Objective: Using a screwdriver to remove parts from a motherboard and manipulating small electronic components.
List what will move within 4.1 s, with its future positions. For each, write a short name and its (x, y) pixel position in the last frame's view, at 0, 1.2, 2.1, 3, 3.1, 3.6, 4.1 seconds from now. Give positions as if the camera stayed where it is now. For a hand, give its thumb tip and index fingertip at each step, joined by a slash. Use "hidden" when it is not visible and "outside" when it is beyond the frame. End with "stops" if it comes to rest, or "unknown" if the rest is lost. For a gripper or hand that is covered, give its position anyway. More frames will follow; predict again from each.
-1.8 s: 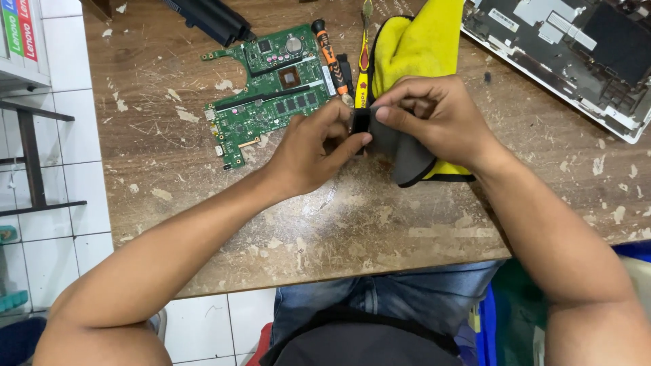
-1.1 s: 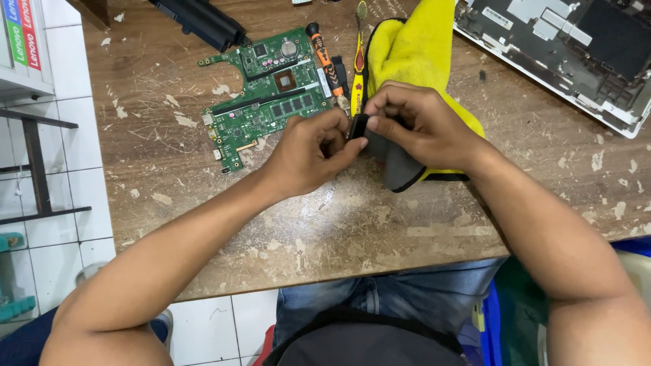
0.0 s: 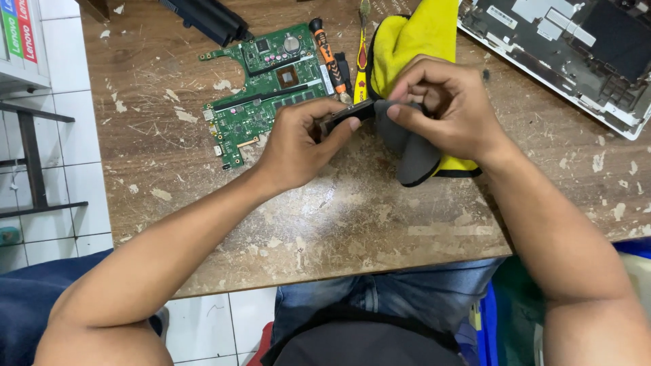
small black and metal rectangular component: (349, 115) (353, 107) (364, 127) (366, 125) (367, 131) (368, 132) (364, 123)
yellow and grey microfiber cloth: (419, 56) (421, 62) (424, 62) (421, 69) (421, 65) (422, 59) (426, 73)
left hand: (356, 124)/(357, 125) (350, 123)/(359, 122) (377, 161)/(368, 131) (372, 161)/(342, 105) (372, 169)/(345, 106) (368, 170)/(347, 114) (366, 158)/(340, 113)
right hand: (389, 110)/(391, 103) (389, 115)/(392, 113) (374, 115)/(373, 106) (394, 138)/(394, 137) (396, 125)/(399, 124) (394, 115)/(397, 111) (371, 150)/(368, 145)

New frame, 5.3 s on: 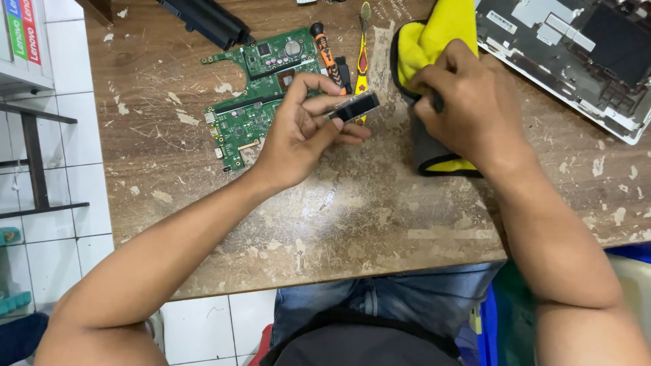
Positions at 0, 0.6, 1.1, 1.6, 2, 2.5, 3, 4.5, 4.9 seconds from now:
small black and metal rectangular component: (353, 108) (349, 116) (349, 120) (341, 126) (343, 129) (345, 133) (352, 131) (355, 128) (358, 124)
yellow and grey microfiber cloth: (435, 53) (453, 74) stops
small black brush tool: (344, 72) (344, 72) (343, 76) (362, 107) (394, 109) (397, 119) (388, 121) (388, 131) (389, 131)
yellow and red toothbrush: (363, 62) (363, 62) (378, 55) (384, 66) stops
left hand: (343, 119)/(338, 96) (344, 117)/(327, 98) (345, 116)/(329, 101) (336, 111)/(331, 93) (346, 120)/(339, 89) (352, 126)/(346, 102) (360, 143)/(356, 100) (356, 141)/(359, 94) (358, 145)/(360, 93)
right hand: (426, 92)/(418, 82) (384, 126)/(356, 97) (379, 129)/(348, 81) (369, 121)/(361, 99) (387, 111)/(378, 96) (380, 122)/(390, 107) (366, 123)/(376, 114) (365, 125)/(375, 127) (365, 123)/(376, 127)

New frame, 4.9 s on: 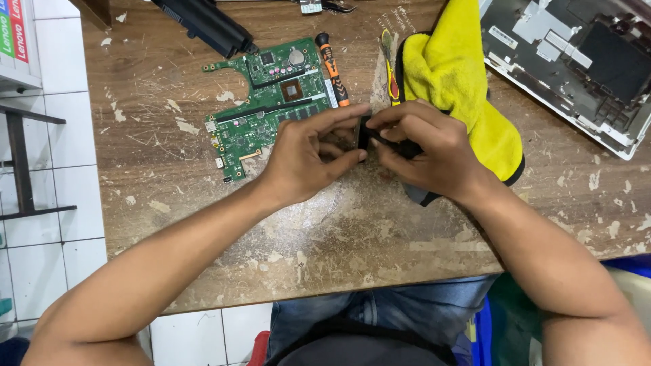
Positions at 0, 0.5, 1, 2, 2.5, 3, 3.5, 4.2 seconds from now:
small black brush tool: (397, 145) (405, 135) (405, 134) (409, 133) (404, 135) (399, 141) (399, 144) (409, 125)
left hand: (362, 157)/(366, 106) (365, 170)/(368, 105) (367, 174)/(370, 110) (367, 177)/(370, 111) (365, 175)/(372, 112) stops
right hand: (371, 136)/(383, 140) (378, 128)/(391, 130) (378, 128)/(391, 126) (381, 125)/(396, 127) (379, 127)/(393, 129) (374, 135)/(389, 137) (371, 142)/(386, 140) (384, 123)/(401, 118)

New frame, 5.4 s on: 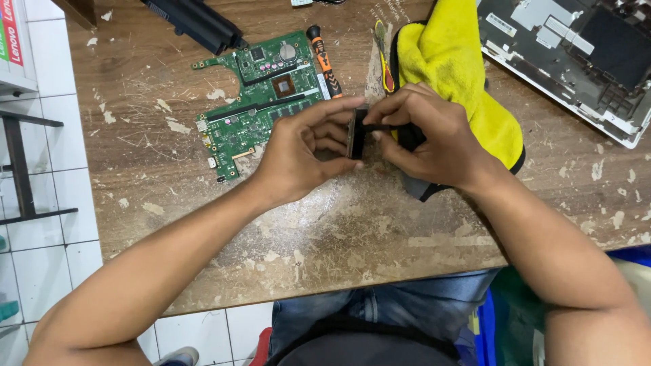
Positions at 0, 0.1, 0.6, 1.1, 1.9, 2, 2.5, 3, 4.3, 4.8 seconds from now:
small black brush tool: (399, 131) (399, 131) (405, 119) (399, 128) (401, 124) (408, 115) (398, 126) (395, 132) (403, 127) (402, 132)
left hand: (359, 167)/(358, 99) (359, 169)/(359, 100) (361, 168)/(359, 102) (362, 167)/(364, 103) (361, 166)/(365, 103) (361, 167)/(362, 101) (361, 171)/(360, 102) (361, 171)/(358, 101) (362, 173)/(368, 110) (362, 173)/(368, 112)
right hand: (370, 130)/(384, 126) (370, 129)/(385, 126) (379, 118)/(397, 110) (370, 122)/(386, 123) (370, 128)/(385, 121) (379, 117)/(396, 110) (374, 121)/(396, 126) (370, 133)/(380, 126) (372, 132)/(389, 128) (372, 134)/(376, 130)

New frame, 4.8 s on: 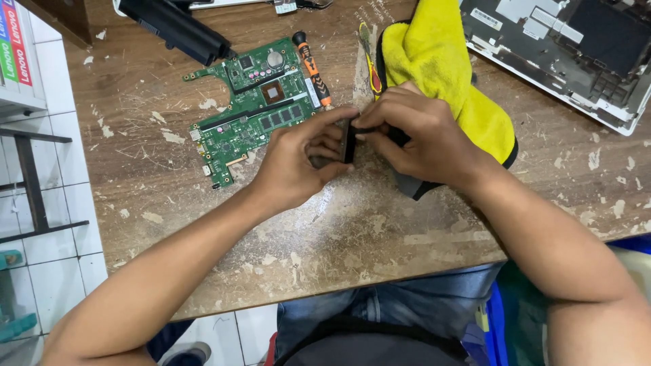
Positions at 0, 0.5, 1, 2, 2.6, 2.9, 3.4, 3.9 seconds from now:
small black brush tool: (389, 131) (385, 100) (389, 108) (389, 112) (389, 118) stops
right hand: (360, 134)/(362, 130) (368, 115)/(377, 103) (364, 114)/(373, 104) (362, 121)/(367, 110) (363, 120)/(373, 113) (361, 123)/(370, 114) (356, 127)/(360, 120) (357, 122)/(362, 116)

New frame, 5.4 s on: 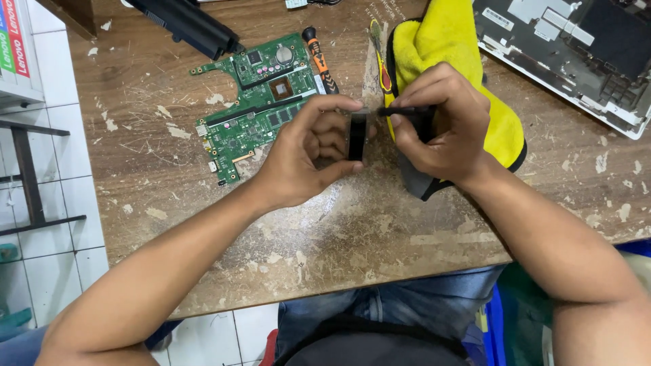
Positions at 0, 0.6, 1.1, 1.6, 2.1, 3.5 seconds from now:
small black and metal rectangular component: (356, 136) (348, 133) (344, 134) (342, 136) (339, 140) (338, 141)
small black brush tool: (410, 114) (407, 119) (407, 109) (402, 120) stops
left hand: (362, 170)/(355, 109) (352, 152)/(360, 113) (356, 149)/(361, 122) (357, 144)/(362, 124) (357, 146)/(361, 132) (358, 141)/(364, 131)
right hand: (395, 109)/(406, 106) (387, 114)/(401, 111) (396, 110)/(408, 102) (385, 123)/(398, 115) (373, 126)/(391, 124) (364, 131)/(389, 116)

